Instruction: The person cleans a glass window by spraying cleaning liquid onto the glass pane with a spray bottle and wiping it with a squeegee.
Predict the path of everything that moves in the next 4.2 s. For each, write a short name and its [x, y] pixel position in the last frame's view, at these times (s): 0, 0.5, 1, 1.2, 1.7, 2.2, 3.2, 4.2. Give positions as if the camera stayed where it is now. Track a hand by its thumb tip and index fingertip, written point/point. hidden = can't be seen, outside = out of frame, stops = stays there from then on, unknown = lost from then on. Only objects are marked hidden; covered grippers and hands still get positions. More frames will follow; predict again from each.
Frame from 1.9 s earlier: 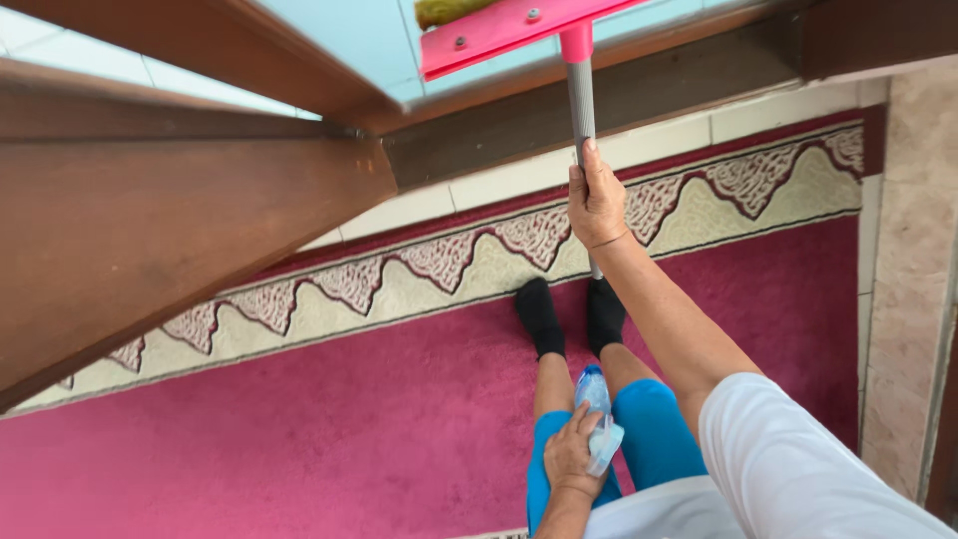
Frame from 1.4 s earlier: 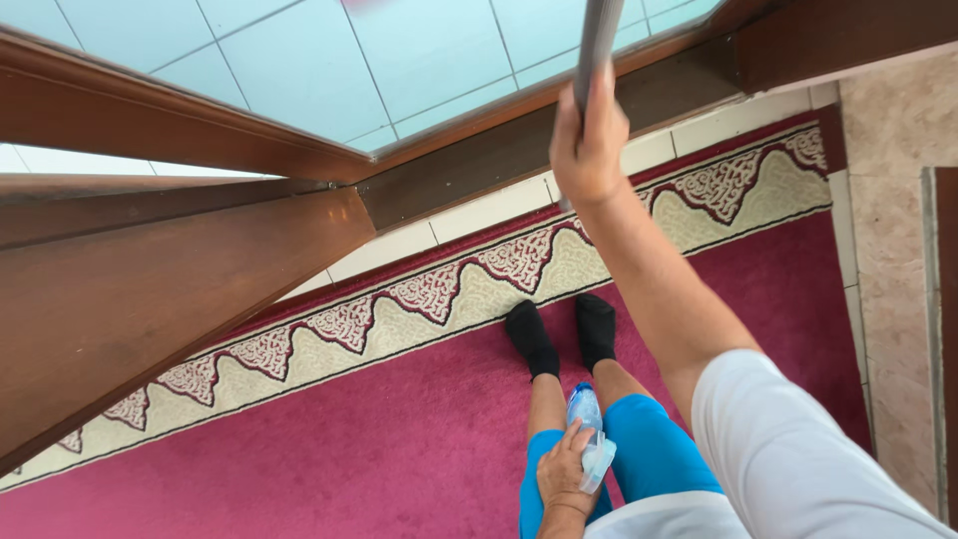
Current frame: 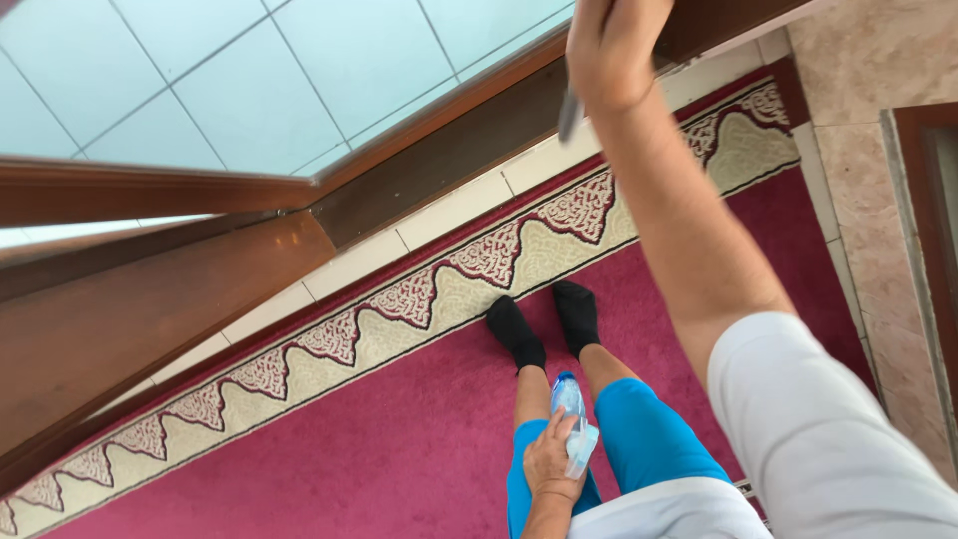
pink squeegee with grey handle: [570, 111] [551, 20] [521, 102] [506, 46] [486, 136] [443, 61] [394, 189] [481, 79]
right hand: [569, 18]/outside [530, 57]/[564, 3] [524, 163]/[535, 130] [498, 101]/[513, 69] [497, 187]/[501, 158] [436, 81]/[456, 34] [417, 243]/[406, 219] [473, 119]/[487, 85]

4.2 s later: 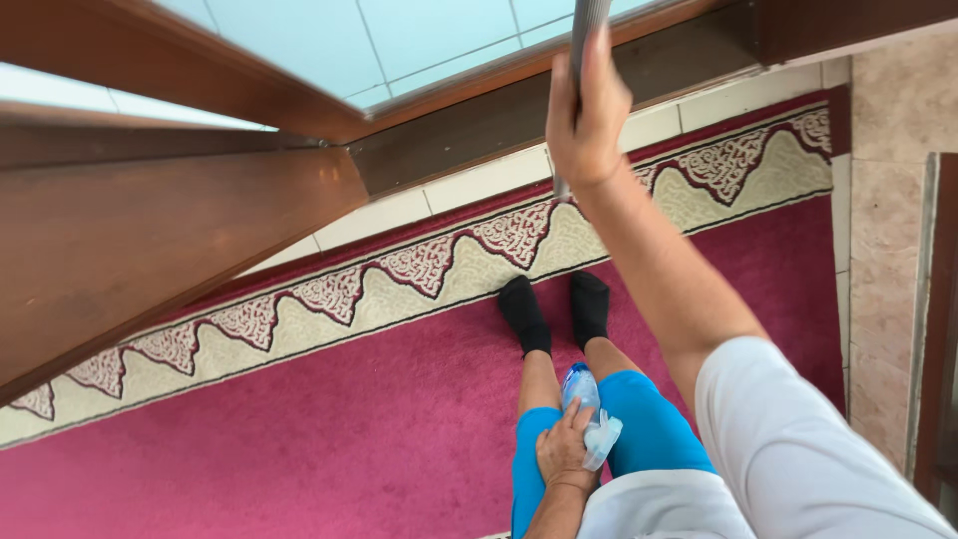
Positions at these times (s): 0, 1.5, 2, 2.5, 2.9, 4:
pink squeegee with grey handle: [588, 22] [679, 120] [613, 77] [614, 50] [616, 16] [490, 136]
right hand: [565, 68]/[598, 29] [708, 18]/outside [610, 138]/[630, 105] unknown

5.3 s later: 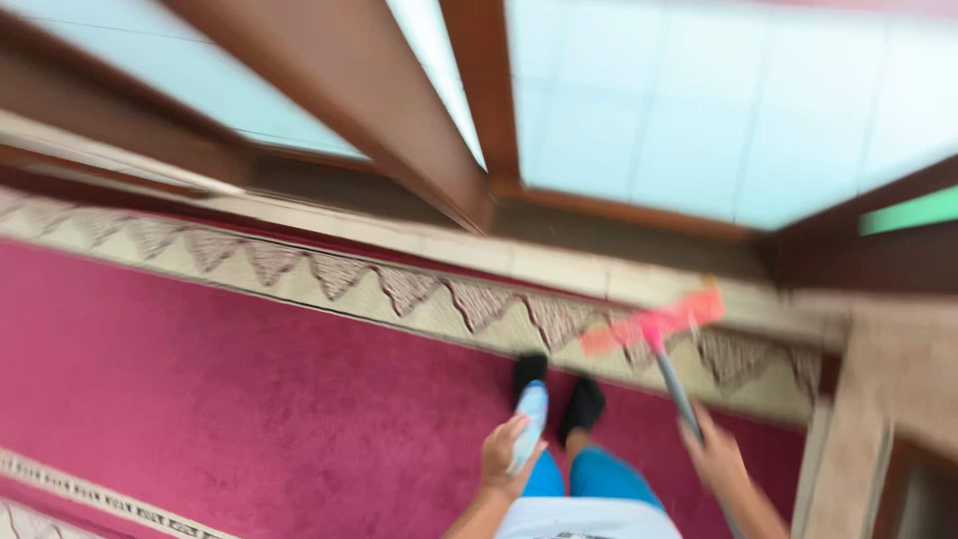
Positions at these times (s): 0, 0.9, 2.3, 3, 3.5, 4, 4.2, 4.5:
pink squeegee with grey handle: [669, 371] [537, 308] [666, 265] [687, 283] [700, 277] [647, 229] [648, 229] [673, 218]
clear spray bottle of blue cleaner: [527, 424] [267, 421] hidden hidden hidden hidden hidden hidden
left hand: [541, 443]/[526, 418] [266, 409]/[257, 403] unknown
right hand: [670, 412]/[679, 386] [563, 385]/[568, 354] [652, 335]/[663, 332] [650, 341]/[660, 339] [658, 336]/[665, 336] [624, 294]/[630, 294] [622, 294]/[632, 291] [628, 290]/[645, 279]

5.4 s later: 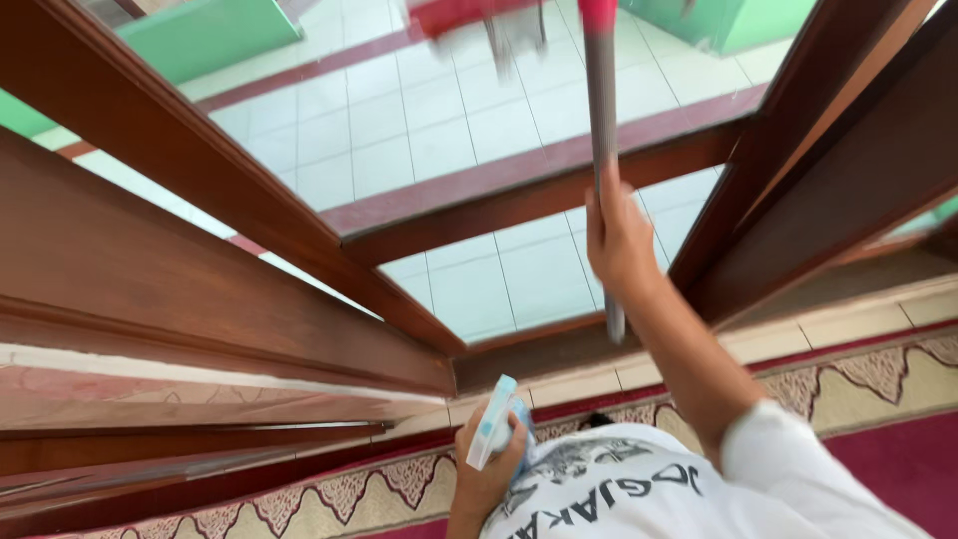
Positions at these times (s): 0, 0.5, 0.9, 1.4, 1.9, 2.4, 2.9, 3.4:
pink squeegee with grey handle: [600, 93] [615, 44] [640, 91] [662, 131] [672, 154] [673, 94] [663, 29] [565, 103]
clear spray bottle of blue cleaner: [506, 427] [512, 394] [507, 390] [505, 381] [521, 373] [520, 359] stops
left hand: [519, 422]/[511, 408] [528, 403]/[524, 371] [523, 399]/[517, 366] [521, 384]/[513, 359] [535, 376]/[530, 351] [538, 365]/[534, 336] stops
right hand: [592, 192]/[614, 147] [599, 124]/[626, 74] unknown

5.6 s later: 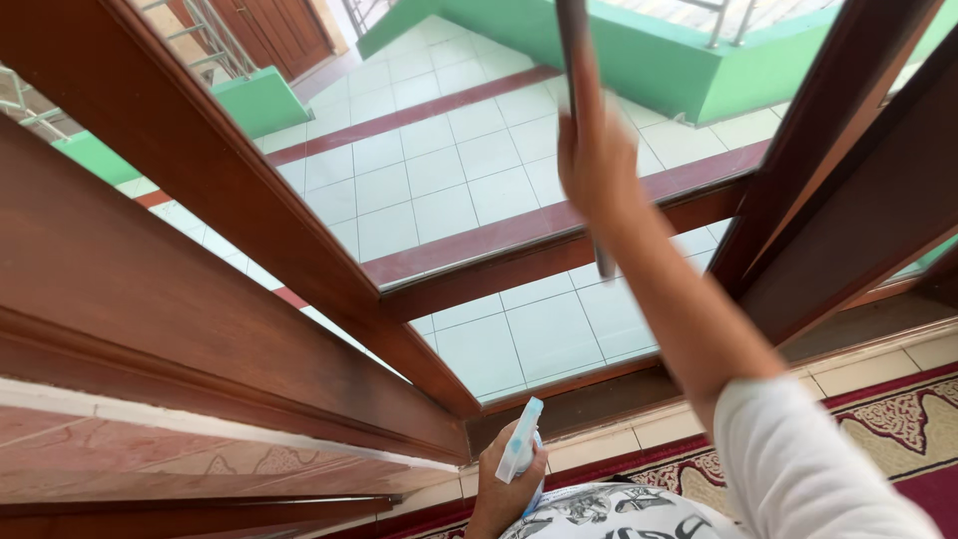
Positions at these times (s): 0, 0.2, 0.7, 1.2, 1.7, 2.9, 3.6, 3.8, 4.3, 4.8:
pink squeegee with grey handle: [570, 37] [616, 139] [589, 95] [682, 30] [708, 116] [620, 277] [603, 241] [584, 290] [574, 210] [543, 210]
right hand: [569, 118]/[596, 64] outside [588, 186]/[609, 140] [666, 67]/[716, 3] [692, 127]/[722, 94] [611, 324]/[628, 296] [589, 296]/[605, 265] [577, 339]/[590, 310] [562, 260]/[578, 232] [538, 211]/[543, 181]

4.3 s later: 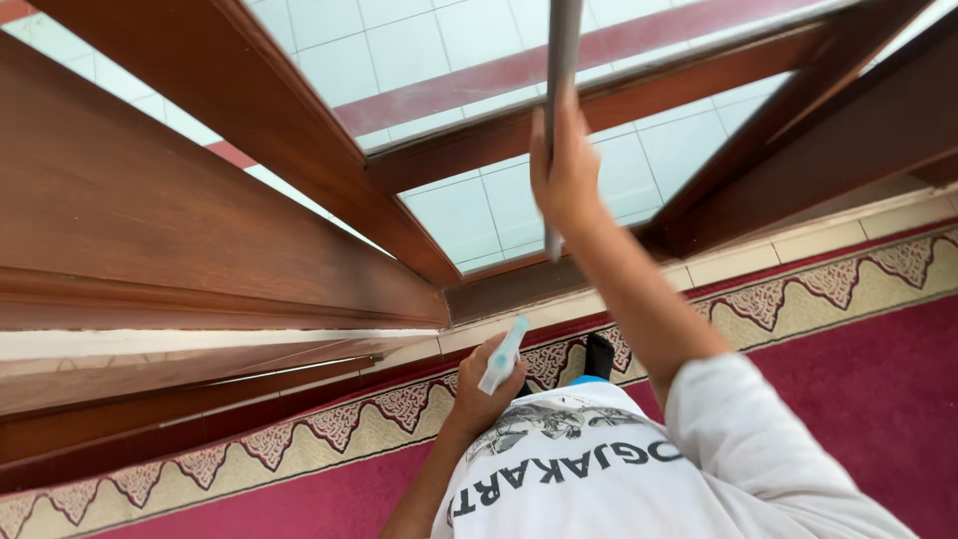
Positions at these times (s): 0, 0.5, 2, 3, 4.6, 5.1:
pink squeegee with grey handle: [563, 52] [522, 51] [605, 42] [689, 136] [652, 147] [637, 52]
clear spray bottle of blue cleaner: [503, 358] [505, 358] [540, 347] stops
left hand: [524, 366]/[515, 334] [524, 367]/[514, 336] [560, 355]/[550, 321] stops
right hand: [545, 128]/[570, 85] [513, 54]/outside [596, 113]/[618, 68] outside outside [618, 128]/[648, 76]

